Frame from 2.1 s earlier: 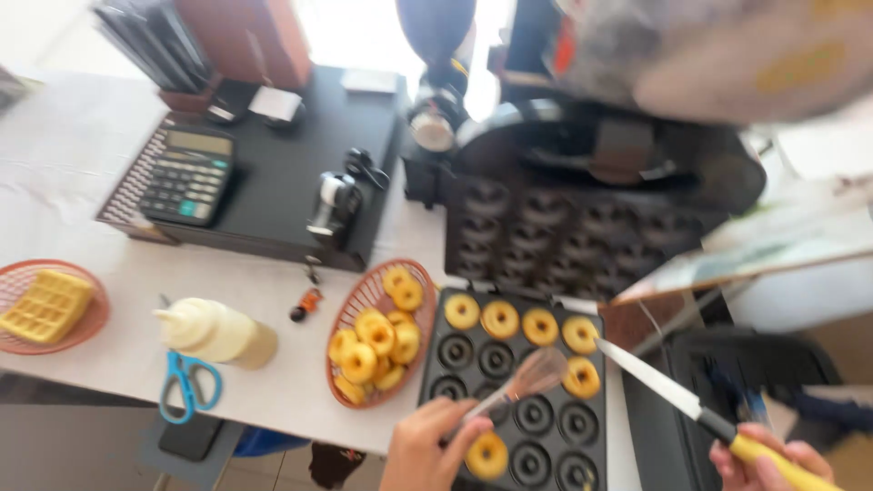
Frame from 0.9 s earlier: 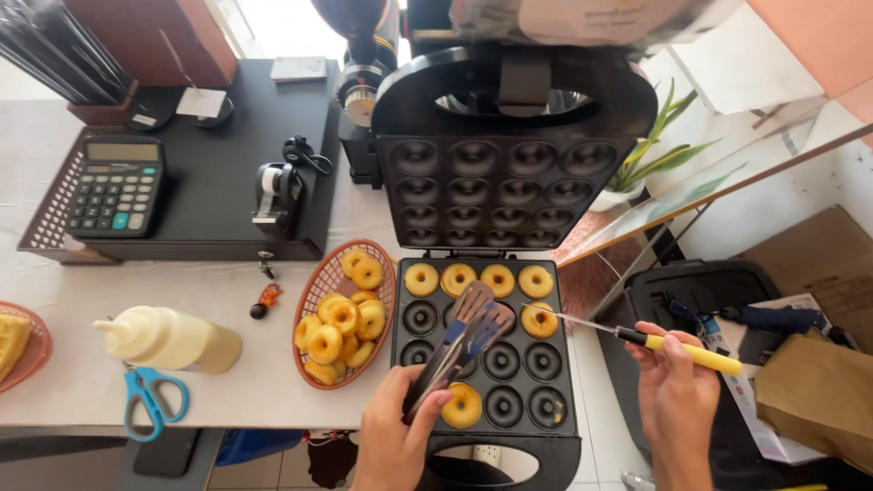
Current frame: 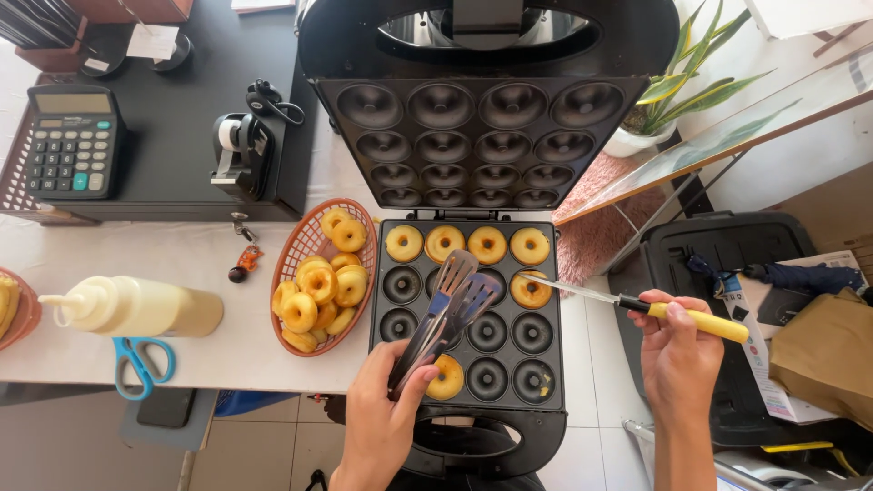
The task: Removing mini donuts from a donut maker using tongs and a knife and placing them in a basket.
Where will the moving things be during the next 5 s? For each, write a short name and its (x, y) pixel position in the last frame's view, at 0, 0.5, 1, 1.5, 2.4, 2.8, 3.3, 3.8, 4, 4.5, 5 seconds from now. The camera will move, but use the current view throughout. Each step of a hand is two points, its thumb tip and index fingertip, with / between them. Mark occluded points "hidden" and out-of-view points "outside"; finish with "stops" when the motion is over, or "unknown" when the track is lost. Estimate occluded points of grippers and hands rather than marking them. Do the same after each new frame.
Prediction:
metal slotted tongs: (441, 318) (445, 315) (457, 318) (467, 328) (482, 334) (492, 330) (493, 323) (482, 313) (488, 306) (504, 297) (506, 304)
yellow-handled knife: (636, 304) (648, 313) (632, 324) (635, 326) (644, 331) (652, 328) (654, 335) (653, 330) (647, 332) stops
left hand: (433, 365)/(418, 350) (436, 361)/(421, 347) (446, 363)/(431, 347) (458, 366)/(439, 354) (465, 364)/(451, 373) (470, 359)/(454, 390) (469, 353)/(458, 392) (455, 350)/(449, 369) (463, 343)/(457, 351) (486, 328)/(472, 330) (489, 332)/(475, 334)
right hand: (673, 306)/(673, 300) (687, 314)/(680, 311) (677, 319)/(663, 316) (677, 324)/(669, 322) (683, 329)/(681, 328) (690, 329)/(689, 326) (703, 335)/(701, 336) (697, 333)/(694, 332) (691, 336)/(691, 334) (683, 337)/(686, 330) (672, 339)/(681, 334)

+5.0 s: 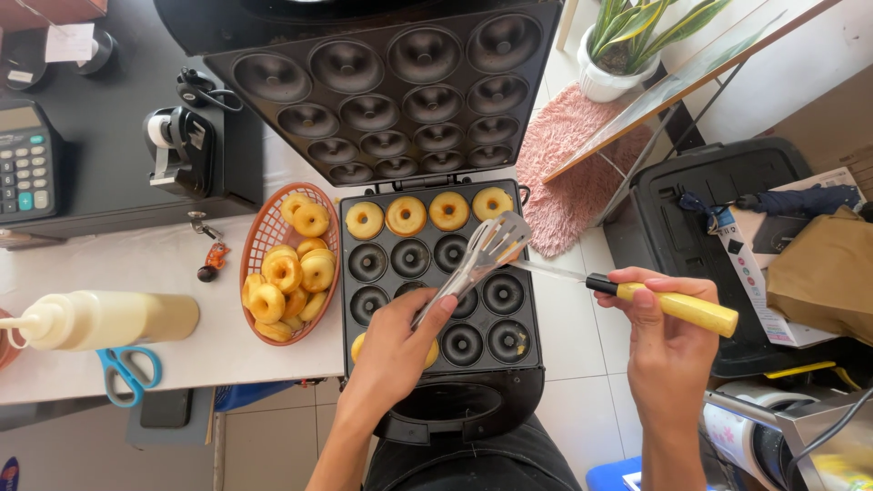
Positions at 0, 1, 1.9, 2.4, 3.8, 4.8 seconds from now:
metal slotted tongs: (469, 269) (463, 271) (460, 274) (461, 275) (461, 280) (458, 313)
yellow-handled knife: (610, 286) (646, 290) (616, 293) (609, 292) (597, 295) (617, 224)
left hand: (451, 299)/(443, 303) (444, 302)/(435, 302) (440, 305)/(433, 306) (441, 306)/(434, 309) (441, 312)/(433, 310) (466, 358)/(444, 353)
right hand: (639, 287)/(650, 281) (690, 296)/(698, 298) (653, 300)/(659, 300) (639, 297)/(652, 302) (625, 294)/(641, 300) (667, 204)/(661, 214)

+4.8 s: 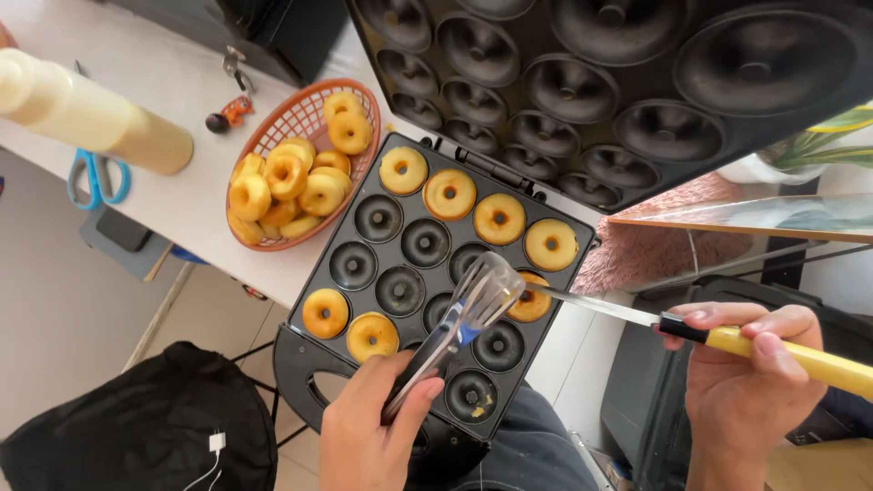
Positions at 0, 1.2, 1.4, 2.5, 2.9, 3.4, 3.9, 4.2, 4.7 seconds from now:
metal slotted tongs: (456, 327) (459, 316) (487, 369) (474, 351) (476, 357) (469, 364) (461, 347) (471, 351) (472, 350)
yellow-handled knife: (686, 329) (684, 336) (686, 315) (693, 313) (704, 311) (669, 332) (672, 331) (693, 330) (693, 328)
left hand: (437, 381)/(418, 359) (439, 381)/(420, 352) (456, 421)/(443, 384) (442, 406)/(454, 373) (443, 416)/(448, 376) (451, 415)/(448, 390) (449, 400)/(445, 368) (449, 406)/(426, 369) (447, 413)/(433, 374)
right hand: (764, 343)/(747, 349) (774, 366)/(759, 356) (779, 319)/(756, 324) (802, 332)/(762, 329) (812, 330)/(771, 325) (748, 353)/(746, 332) (741, 341)/(741, 327) (779, 324)/(770, 314) (784, 327)/(776, 327)

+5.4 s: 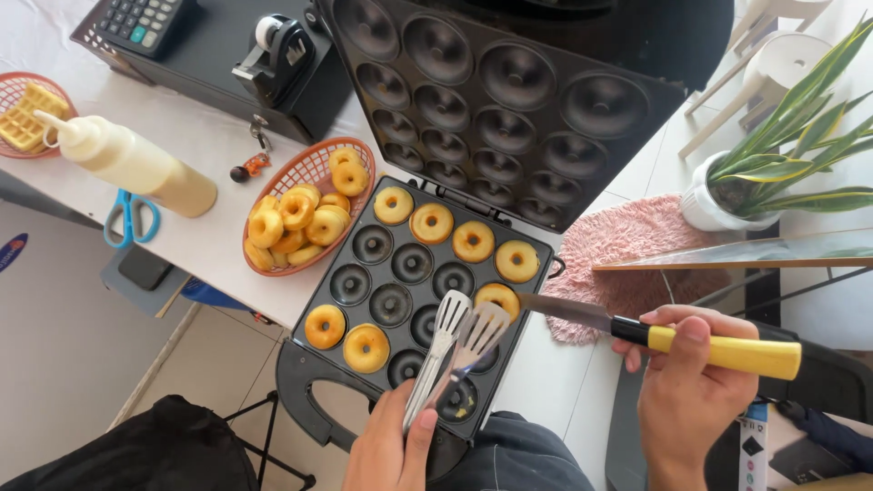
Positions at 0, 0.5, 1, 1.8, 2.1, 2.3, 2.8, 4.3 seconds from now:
metal slotted tongs: (452, 357) (458, 356) (446, 348) (442, 361) (440, 370) (414, 361) (263, 235) (208, 191)
yellow-handled knife: (633, 331) (633, 344) (614, 345) (602, 361) (614, 351) (615, 332) (522, 304) (365, 201)
golden mini donut: (496, 303) (496, 303) (491, 309) (460, 313) (465, 316) (451, 305) (298, 195) hidden
left hand: (427, 410)/(419, 378) (438, 398)/(435, 379) (411, 402)/(429, 404) (406, 416)/(429, 401) (406, 416)/(411, 401) (377, 407)/(389, 391) (206, 272)/(256, 275) (172, 220)/(198, 203)
right hand: (696, 320)/(687, 324) (698, 332)/(693, 335) (673, 342)/(675, 340) (662, 365)/(665, 361) (674, 363)/(672, 355) (680, 363)/(648, 355) (574, 335)/(570, 327) (376, 209)/(392, 204)

